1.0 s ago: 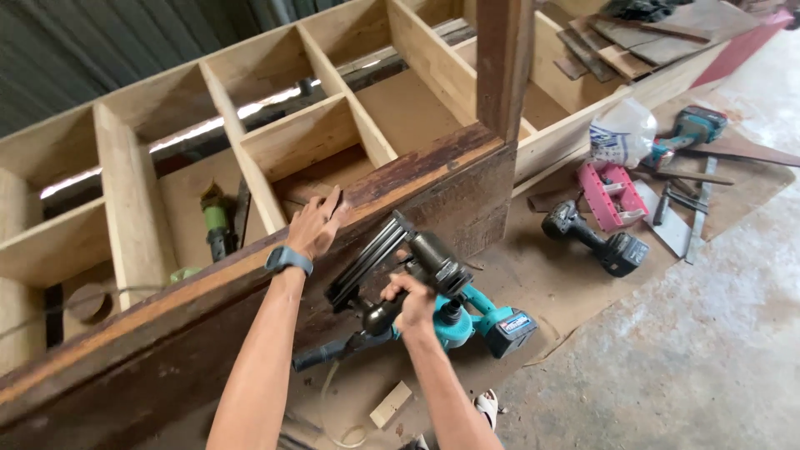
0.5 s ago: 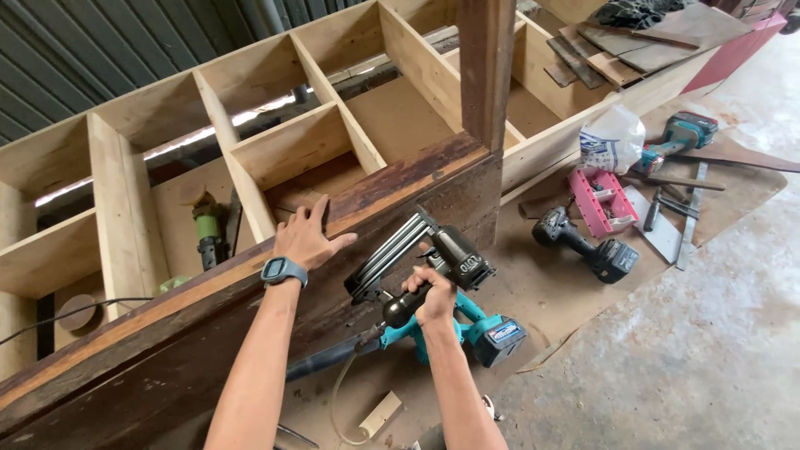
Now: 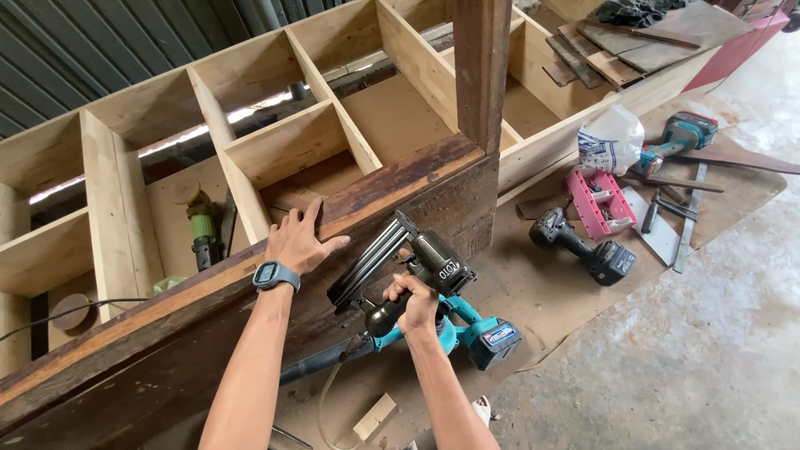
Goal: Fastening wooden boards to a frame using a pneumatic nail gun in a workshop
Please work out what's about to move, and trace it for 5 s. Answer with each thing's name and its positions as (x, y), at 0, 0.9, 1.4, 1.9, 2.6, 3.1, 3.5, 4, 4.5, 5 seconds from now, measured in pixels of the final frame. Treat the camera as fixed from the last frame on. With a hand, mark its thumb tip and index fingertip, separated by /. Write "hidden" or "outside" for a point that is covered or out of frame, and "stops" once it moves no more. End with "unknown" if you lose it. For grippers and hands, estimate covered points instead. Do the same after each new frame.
black pneumatic nail gun: (409, 267) (398, 269) (430, 258) (433, 250) (437, 248) (464, 234) (459, 237) (458, 239) (477, 228) (474, 227)
left hand: (350, 240)/(320, 200) (341, 226)/(320, 202) (353, 243)/(319, 202) (341, 232)/(318, 203) (348, 240)/(319, 202) stops
right hand: (395, 273)/(399, 290) (382, 275)/(384, 293) (419, 266)/(422, 283) (423, 250)/(428, 270) (426, 250)/(430, 269) (451, 235)/(457, 254) (443, 238)/(448, 257) (447, 241)/(451, 259) (464, 230)/(471, 246) (459, 227)/(463, 244)

